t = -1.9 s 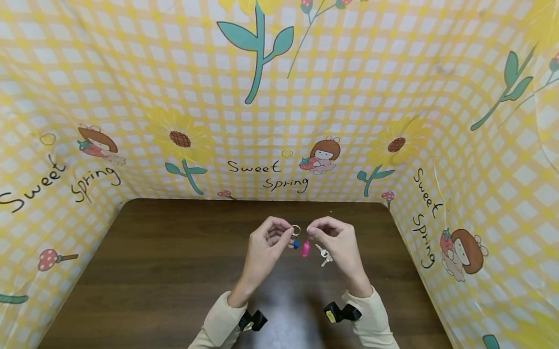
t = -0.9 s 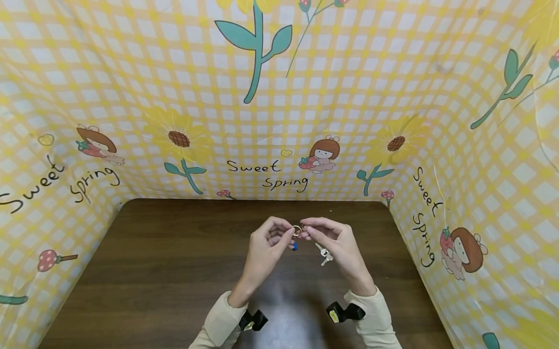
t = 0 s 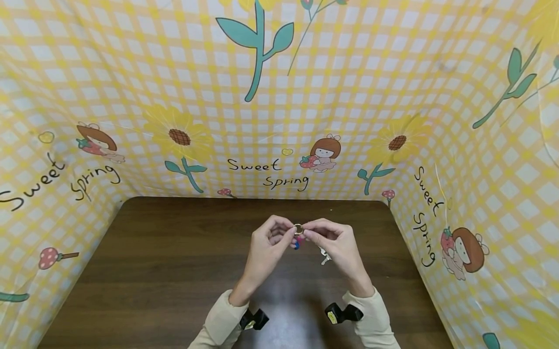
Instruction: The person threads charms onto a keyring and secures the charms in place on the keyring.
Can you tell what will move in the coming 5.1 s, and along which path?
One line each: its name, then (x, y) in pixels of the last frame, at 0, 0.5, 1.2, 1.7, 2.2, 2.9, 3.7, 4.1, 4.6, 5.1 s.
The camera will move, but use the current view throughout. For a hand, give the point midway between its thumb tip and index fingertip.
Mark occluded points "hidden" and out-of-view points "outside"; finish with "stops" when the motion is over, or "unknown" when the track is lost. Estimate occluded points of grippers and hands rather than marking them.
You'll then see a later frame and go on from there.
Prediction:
pink charm: (299, 241) (298, 239) (299, 245) (299, 244) (295, 245) (298, 243) (303, 239) (298, 235) (301, 244) (301, 253)

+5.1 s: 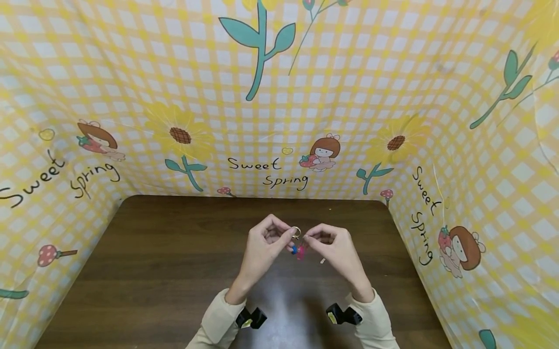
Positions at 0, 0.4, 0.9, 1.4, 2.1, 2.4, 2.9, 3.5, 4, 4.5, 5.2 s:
pink charm: (301, 251) (301, 247) (298, 250) (295, 245) (291, 243) (292, 243) (291, 239) (293, 241) (289, 244) (289, 243) (293, 245)

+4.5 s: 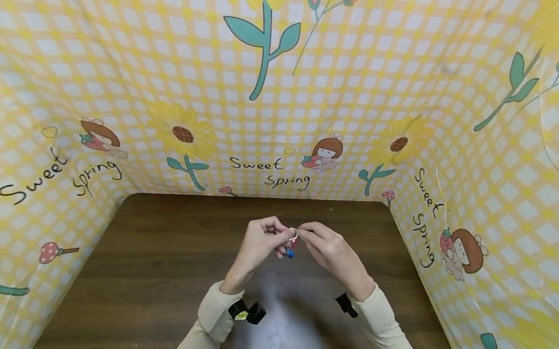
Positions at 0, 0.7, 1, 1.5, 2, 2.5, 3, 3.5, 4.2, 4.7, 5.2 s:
pink charm: (291, 243) (295, 246) (304, 252) (309, 251) (313, 257) hidden hidden hidden hidden (304, 245) (305, 244)
right hand: (288, 235) (290, 235) (294, 236) (292, 238) (289, 240) (289, 241) (290, 239) (291, 242) (296, 231) (293, 233) (300, 230)

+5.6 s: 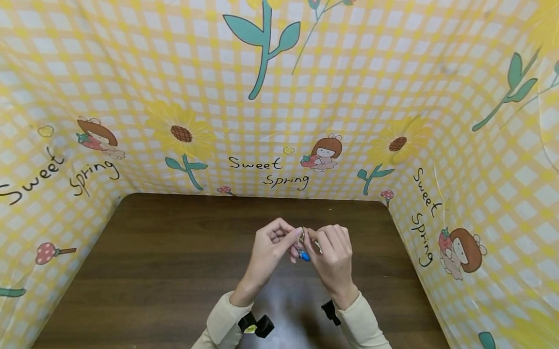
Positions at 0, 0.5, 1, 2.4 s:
metal keyring with blue charm: (301, 242) (299, 242) (298, 241) (317, 236)
pink charm: (306, 243) (307, 242) (304, 243) (322, 237)
left hand: (290, 232) (289, 232) (289, 231) (268, 229)
right hand: (299, 232) (299, 231) (297, 229) (315, 229)

